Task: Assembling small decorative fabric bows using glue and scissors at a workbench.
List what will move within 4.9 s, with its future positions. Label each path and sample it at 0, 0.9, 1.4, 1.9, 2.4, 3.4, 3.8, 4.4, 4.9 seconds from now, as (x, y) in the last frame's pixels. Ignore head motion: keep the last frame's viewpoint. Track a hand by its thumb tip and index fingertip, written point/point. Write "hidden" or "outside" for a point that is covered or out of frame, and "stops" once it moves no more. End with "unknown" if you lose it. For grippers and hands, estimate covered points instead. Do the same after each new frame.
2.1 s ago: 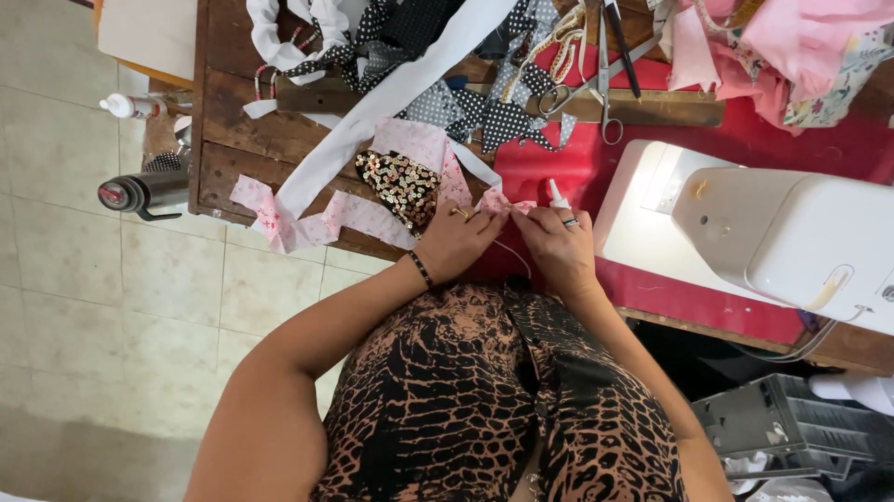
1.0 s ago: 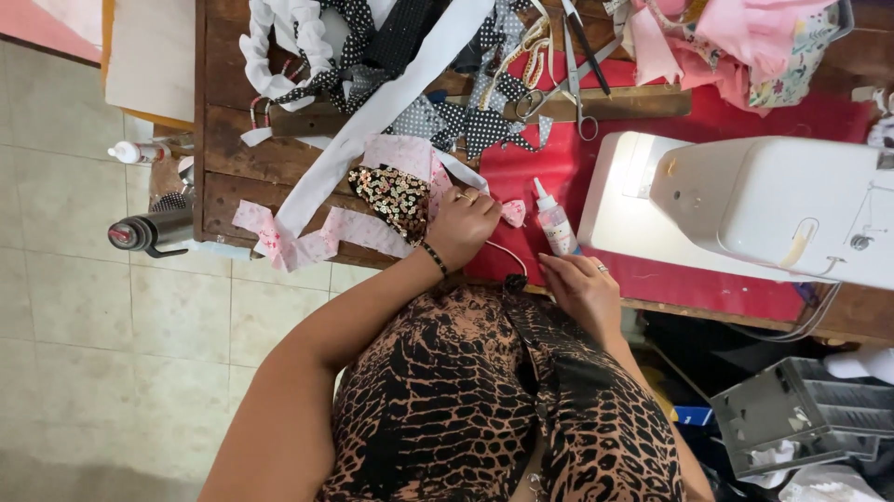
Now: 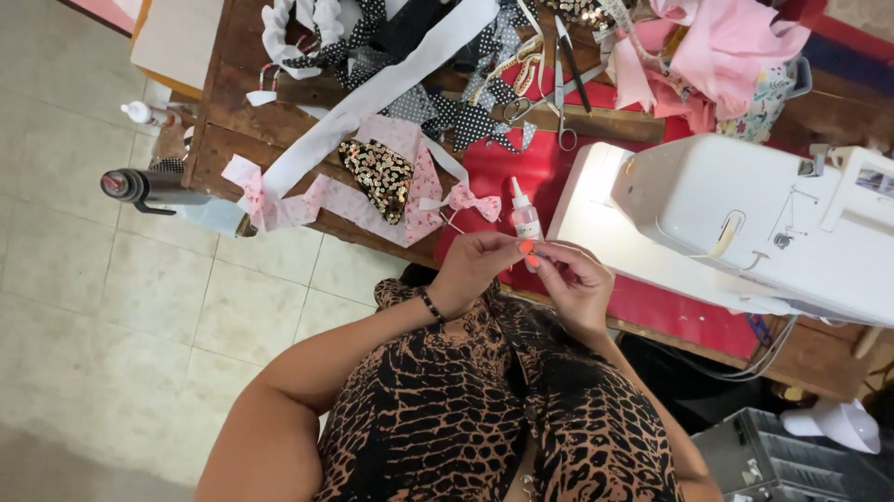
left hand: (535, 242)/(533, 239) (500, 219)/(505, 218) (485, 232)/(493, 226) (476, 239)/(474, 244) (484, 246)/(491, 231) (493, 243)/(497, 230) (484, 216)/(487, 212) (477, 212)/(478, 214) (473, 209)/(475, 210)
right hand: (521, 259)/(528, 244) (505, 227)/(501, 216) (493, 237)/(497, 223) (498, 248)/(488, 246) (500, 234)/(493, 233) (496, 234)/(497, 230) (526, 248)/(523, 243) (545, 289)/(541, 282) (545, 275)/(552, 270)

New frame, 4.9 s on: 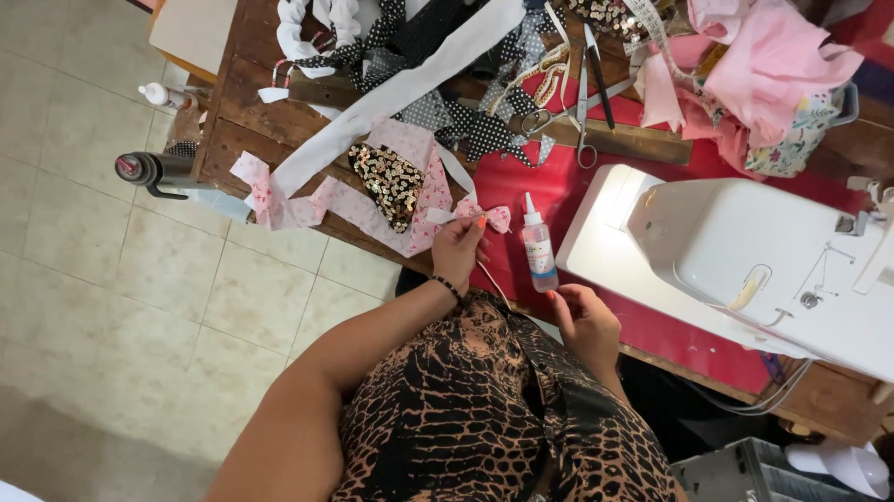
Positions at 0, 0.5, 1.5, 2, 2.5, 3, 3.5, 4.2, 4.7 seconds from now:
small clear glue bottle with white nozzle: (538, 248) (533, 243) (539, 218) (585, 305) (562, 318) (551, 203) (590, 14) (591, 25) (591, 25)
left hand: (482, 220)/(483, 220) (481, 220)/(485, 220) (464, 237)/(470, 235) (462, 232)/(467, 234) (464, 234)/(467, 237) (445, 228)/(447, 227) (392, 233)/(396, 227) (459, 213)/(464, 213) (519, 199)/(522, 200)
right hand: (551, 295)/(558, 289) (532, 287)/(563, 288) (621, 240)/(616, 219) (617, 321)/(620, 322) (569, 346)/(562, 313) (527, 222)/(555, 192) (569, 30)/(612, 5) (584, 60)/(614, 28) (512, 266)/(519, 249)

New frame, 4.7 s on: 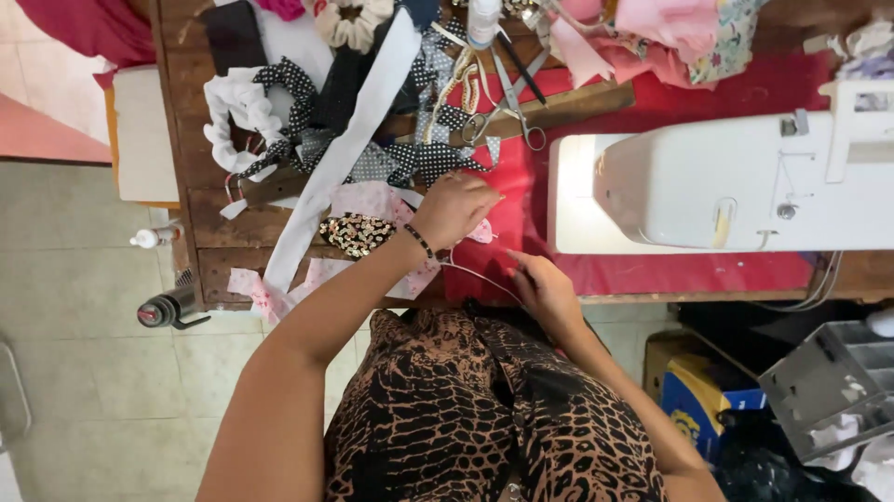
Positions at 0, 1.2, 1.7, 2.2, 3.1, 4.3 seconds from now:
small pink patterned fabric bow: (479, 231) (479, 231) (479, 231) (479, 231) (466, 228) (460, 231)
left hand: (489, 204)/(493, 203) (486, 197)/(476, 195) (482, 196)/(481, 193) (489, 195)/(482, 195) (465, 239)/(456, 238) (465, 234)/(454, 238)
right hand: (509, 269)/(508, 251) (505, 266)/(503, 253) (506, 265)/(504, 254) (506, 266)/(505, 255) (495, 254)/(490, 244) (478, 245)/(473, 238)

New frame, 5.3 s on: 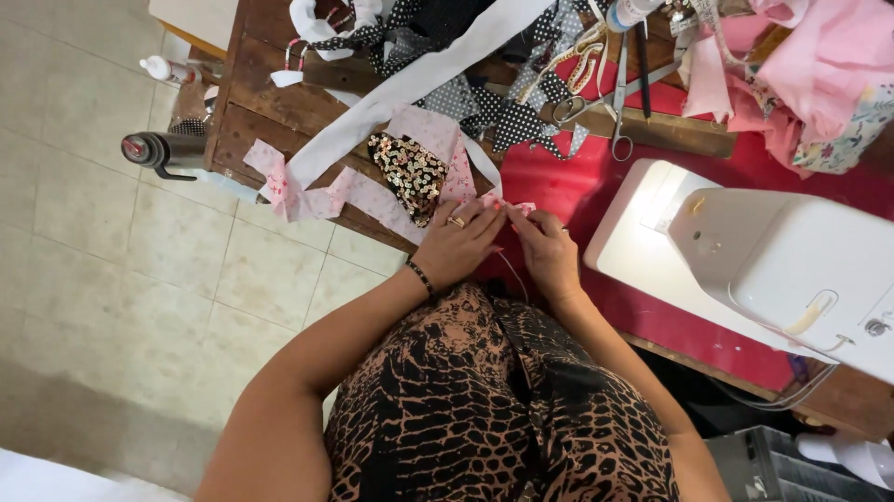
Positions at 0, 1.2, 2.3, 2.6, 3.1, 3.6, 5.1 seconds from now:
small pink patterned fabric bow: (508, 206) (514, 211) (502, 194) (509, 203) (567, 207) (560, 202) (564, 242)
left hand: (505, 241)/(506, 212) (515, 253)/(512, 202) (496, 204)/(491, 178) (507, 230)/(517, 178) (554, 234)/(567, 179) (554, 221)/(562, 174) (566, 256)/(580, 195)
right hand: (516, 225)/(511, 210) (524, 262)/(528, 248) (520, 199)/(526, 205) (530, 208)/(537, 204) (586, 233)/(610, 186) (548, 248)/(555, 243) (542, 264)/(546, 273)

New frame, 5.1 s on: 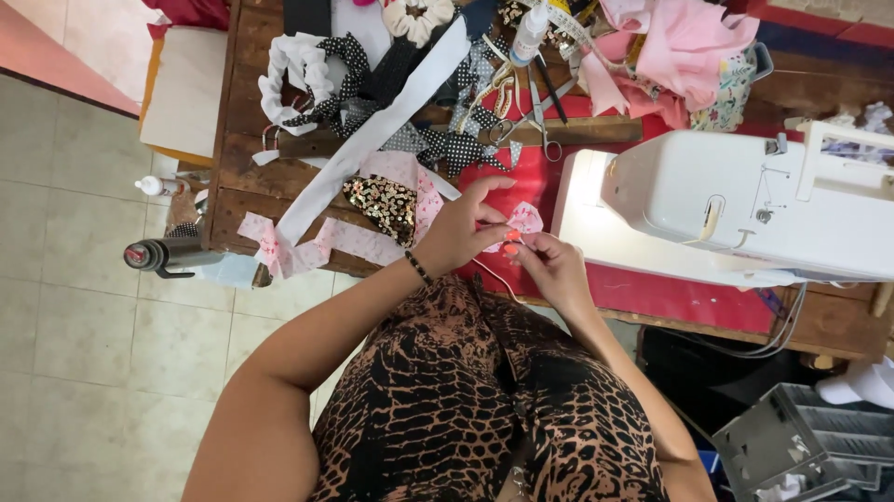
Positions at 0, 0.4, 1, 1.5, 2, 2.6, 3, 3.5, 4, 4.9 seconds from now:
small pink patterned fabric bow: (517, 226) (516, 231) (529, 222) (514, 221) (521, 224) (488, 214) (446, 200) (425, 196) (415, 186) (430, 193)
left hand: (518, 233)/(517, 183) (509, 243)/(514, 189) (513, 243)/(497, 169) (514, 228)/(502, 187) (514, 220)/(496, 180) (480, 215)/(484, 238) (427, 198)/(441, 208) (407, 181)/(423, 195) (394, 179)/(404, 200) (421, 212)/(418, 184)
right hand: (503, 248)/(509, 257) (508, 266)/(509, 254) (544, 220)/(539, 222) (529, 220)/(524, 217) (536, 225)/(531, 222) (521, 214)/(506, 199) (477, 218)/(479, 200) (468, 202)/(469, 192) (437, 217)/(439, 211) (453, 205)/(454, 203)

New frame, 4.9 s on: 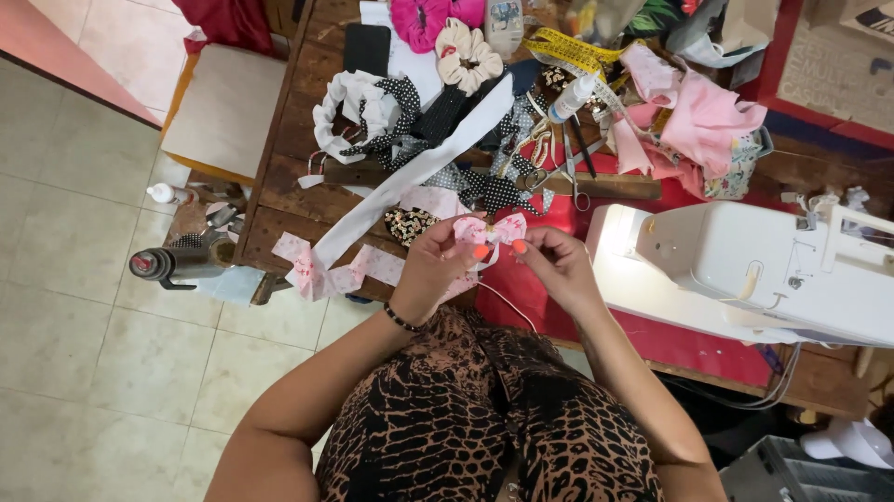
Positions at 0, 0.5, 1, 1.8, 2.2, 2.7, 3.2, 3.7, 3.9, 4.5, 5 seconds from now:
small pink patterned fabric bow: (490, 231) (472, 226) (430, 214) (429, 193) (439, 197) (435, 207) (456, 209) (509, 210) (533, 208) (626, 206) (657, 230)
silver metal scissors: (568, 165) (568, 165) (574, 171) (578, 171) (586, 174) (574, 162) (579, 282) (626, 337) (652, 350) (646, 302) (646, 281)
left hand: (482, 248)/(476, 221) (447, 222)/(462, 214) (406, 212)/(425, 196) (396, 185)/(426, 178) (406, 194)/(428, 185) (399, 201)/(421, 189) (423, 203)/(445, 191) (478, 213)/(499, 200) (501, 208)/(521, 189) (592, 207)/(609, 179) (617, 235)/(644, 213)
right hand: (514, 245)/(513, 243) (518, 219)/(516, 236) (578, 189)/(597, 172) (571, 203)/(598, 181) (582, 202)/(610, 181) (566, 169)/(574, 170) (560, 290)/(559, 275) (575, 372)/(568, 356) (588, 344)/(568, 330) (601, 326)/(643, 301) (594, 311)/(660, 286)

